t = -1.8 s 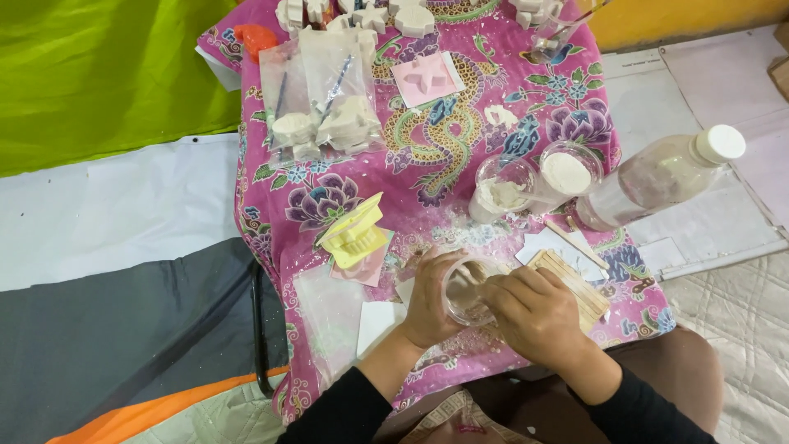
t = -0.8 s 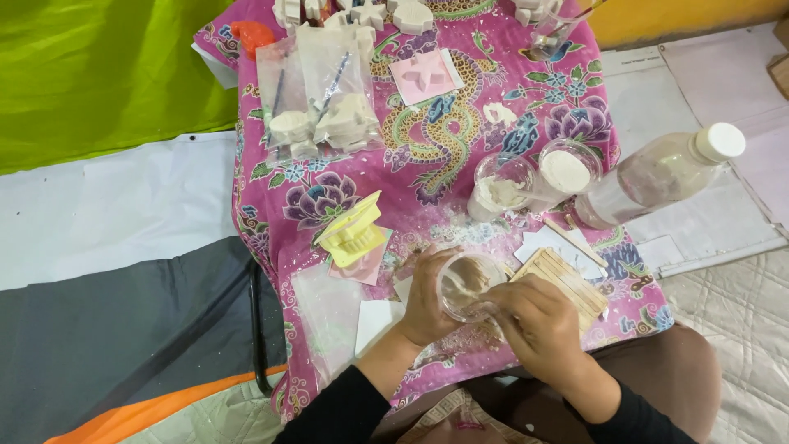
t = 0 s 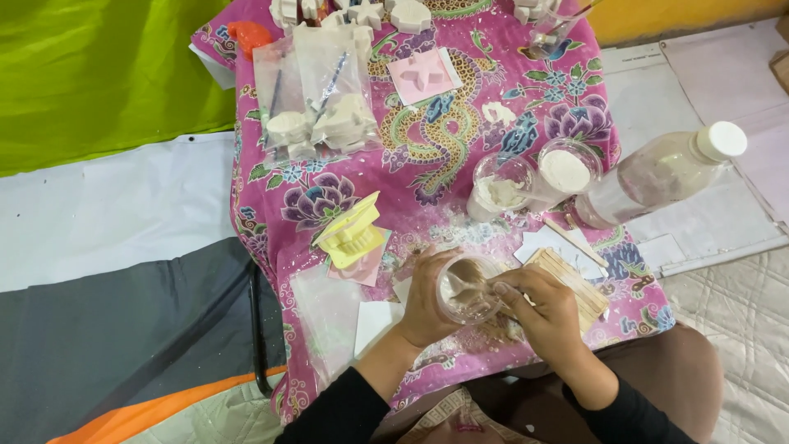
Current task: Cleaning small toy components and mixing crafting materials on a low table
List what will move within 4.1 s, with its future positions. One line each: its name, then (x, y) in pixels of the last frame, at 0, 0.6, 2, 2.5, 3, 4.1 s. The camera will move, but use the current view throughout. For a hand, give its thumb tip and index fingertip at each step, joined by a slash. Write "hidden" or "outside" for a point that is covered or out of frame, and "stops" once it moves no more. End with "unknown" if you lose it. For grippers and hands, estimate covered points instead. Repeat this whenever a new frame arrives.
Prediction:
small white plastic spoon: (475, 289) (467, 294) (481, 290) (481, 304) (476, 314) (581, 251)
left hand: (492, 314)/(458, 257) (488, 313)/(451, 254) (487, 304)/(448, 252) (485, 305)/(445, 250) (484, 302)/(448, 250) (483, 296)/(446, 248)
right hand: (499, 290)/(495, 285) (500, 319)/(491, 305) (528, 291)/(516, 290) (520, 328)/(514, 316) (515, 348)/(507, 335) (646, 272)/(642, 276)

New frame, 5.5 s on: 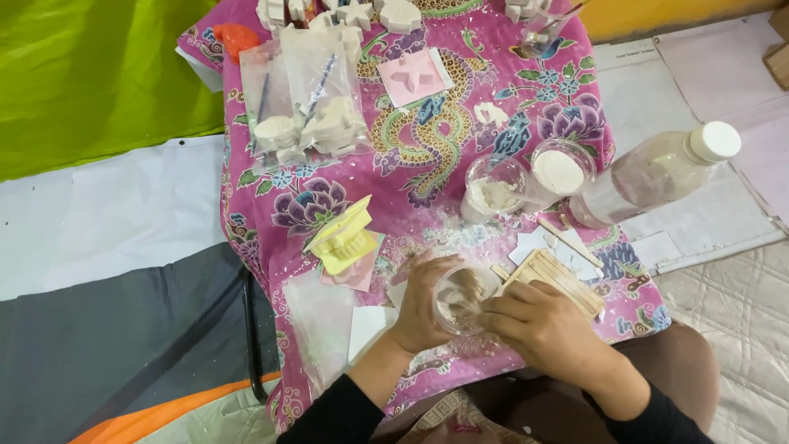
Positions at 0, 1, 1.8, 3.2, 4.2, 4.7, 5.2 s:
clear plastic mixing cup: (466, 300) (465, 296) (456, 289) (429, 230) stops
small white plastic spoon: (470, 312) (467, 285) (456, 286) (444, 230) stops
green silicone mold: hidden hidden hidden hidden (366, 263) (369, 267) (435, 304)
left hand: (488, 326)/(455, 264) (487, 328)/(456, 266) (474, 317)/(443, 260) (378, 270)/(368, 252) (349, 259)/(325, 211) (349, 256)/(327, 212) (370, 278)/(348, 242)
right hand: (497, 334)/(480, 316) (483, 306)/(474, 293) (465, 298)/(466, 296) (367, 286)/(367, 289) (366, 294)/(363, 281) (370, 292)/(378, 286) (463, 300)/(454, 311)

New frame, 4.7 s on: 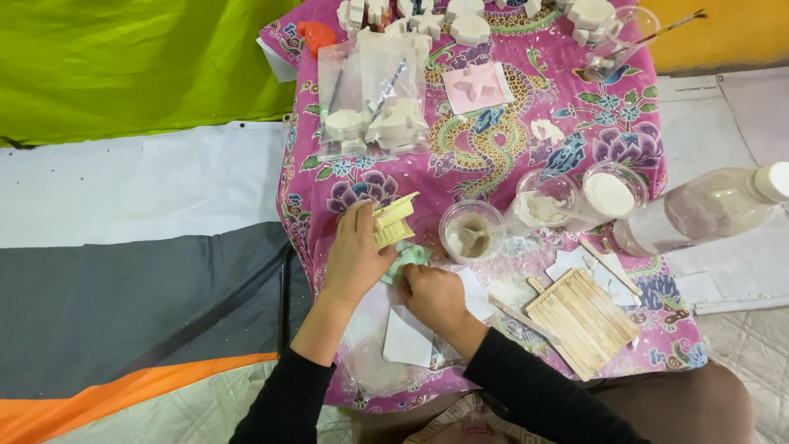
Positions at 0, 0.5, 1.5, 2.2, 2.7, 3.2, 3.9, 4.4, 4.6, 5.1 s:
clear plastic mixing cup: (471, 232) (471, 232) (471, 232) (488, 268) (502, 259) (512, 254) (506, 287) (495, 302) (491, 274) (496, 233)
small white plastic spoon: (486, 233) (486, 233) (486, 233) (498, 264) (516, 263) (512, 255) (515, 295) (506, 299) (511, 277) hidden
green silicone mold: (407, 260) (470, 303) (477, 310) stops
stack of yellow and pink silicone molds: (390, 223) (403, 233) stops
left hand: (391, 246)/(376, 202) (411, 269)/(395, 231) (449, 300)/(433, 288) (508, 294)/(483, 231) (525, 290)/(491, 231) (530, 286)/(498, 220) (520, 319)/(493, 251) (508, 332)/(471, 268) (513, 310)/(468, 239) (515, 263)/(474, 203)
right hand: (405, 284)/(413, 279) (499, 303)/(488, 312) (512, 290)/(513, 269) (512, 273)/(498, 265) (536, 278)/(537, 268) (529, 261)/(524, 261) (532, 305)/(531, 295) (526, 314)/(521, 298) (546, 302)/(563, 269) (683, 250)/outside

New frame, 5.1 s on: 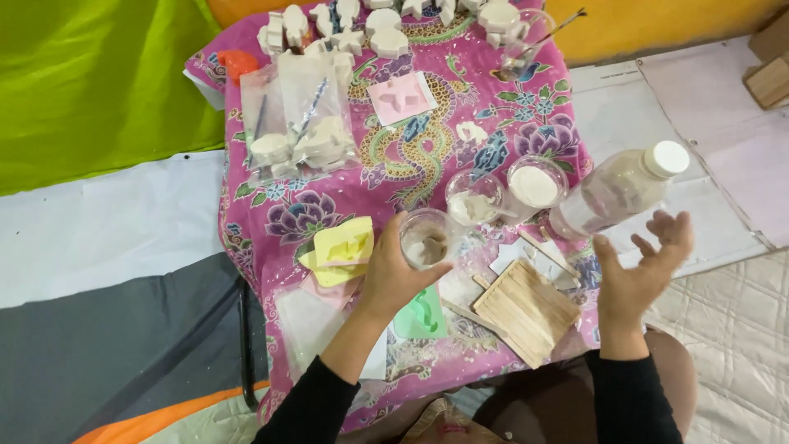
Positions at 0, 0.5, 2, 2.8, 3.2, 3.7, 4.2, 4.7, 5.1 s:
clear plastic water bottle: (614, 192) (622, 192) (532, 307) (529, 289) (529, 288) (530, 285) (529, 284) (525, 285) (494, 302)
white bottle cap: (668, 159) (674, 166) (383, 241) (387, 263) (388, 264) (390, 265) (390, 266) (391, 268) (403, 261)
left hand: (447, 267)/(403, 214) (456, 305)/(392, 219) (406, 265)/(397, 231) (400, 275)/(402, 254) (401, 276)/(404, 256) (401, 277)/(404, 256) (403, 278)/(405, 256) (404, 280)/(404, 256) (415, 278)/(417, 242)
right hand: (593, 236)/(682, 214) (587, 199)/(659, 181) (520, 337)/(526, 256) (527, 325)/(532, 239) (527, 322)/(534, 235) (530, 319)/(534, 234) (525, 317)/(531, 234) (520, 318)/(523, 235) (495, 342)/(506, 255)

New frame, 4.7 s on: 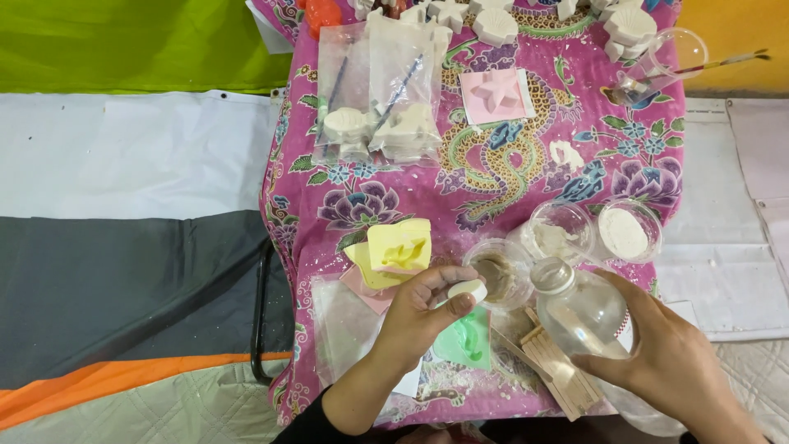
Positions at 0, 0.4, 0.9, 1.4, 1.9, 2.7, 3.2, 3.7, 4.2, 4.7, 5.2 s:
clear plastic mixing cup: (497, 273) (497, 273) (497, 273) (497, 273) (497, 273) (503, 268) (504, 289) (490, 300) (481, 305) (482, 301) (487, 303)
clear plastic water bottle: (599, 335) (565, 349) (559, 375) (610, 413) (765, 265) (706, 250) (717, 261) stops
white bottle cap: (466, 292) (506, 305) (536, 358) (645, 391) outside (786, 232) outside stops
left hand: (472, 305)/(473, 275) (511, 325)/(510, 275) (556, 388)/(533, 330) outside/(619, 342) (511, 327)/(474, 237) (524, 304)/(442, 225) (520, 316)/(480, 260) (511, 325)/(477, 286) (508, 313)/(480, 303) (510, 323)/(471, 291) (509, 334)/(470, 299)
right hand: (580, 366)/(604, 275) (552, 388)/(588, 299) (530, 396)/(586, 328) outside/(635, 346) (717, 265)/outside (653, 256)/(781, 254) (612, 338)/(645, 303) (495, 317)/(485, 302) (491, 310)/(491, 308) (506, 308)/(497, 305) (492, 314)/(495, 321)

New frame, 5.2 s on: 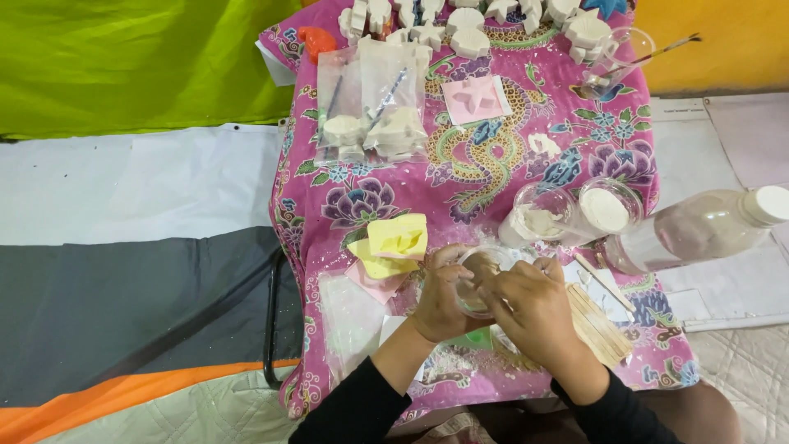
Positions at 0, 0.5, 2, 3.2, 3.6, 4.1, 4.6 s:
clear plastic mixing cup: (482, 280) (483, 280) (462, 260) (474, 289) stops
small white plastic spoon: hidden hidden (478, 270) (475, 282) (479, 279) (486, 288) (485, 290)
green silicone mold: (473, 335) (473, 335) (493, 294) (496, 280) stops
left hand: (505, 309)/(467, 278) (506, 303)/(468, 276) (491, 280)/(439, 253) (496, 303)/(458, 281) (498, 296)/(468, 271) stops
right hand: (487, 289)/(491, 295) (484, 283)/(488, 278) (504, 277)/(507, 262) (499, 302)/(490, 295) (495, 301)/(491, 292) stops

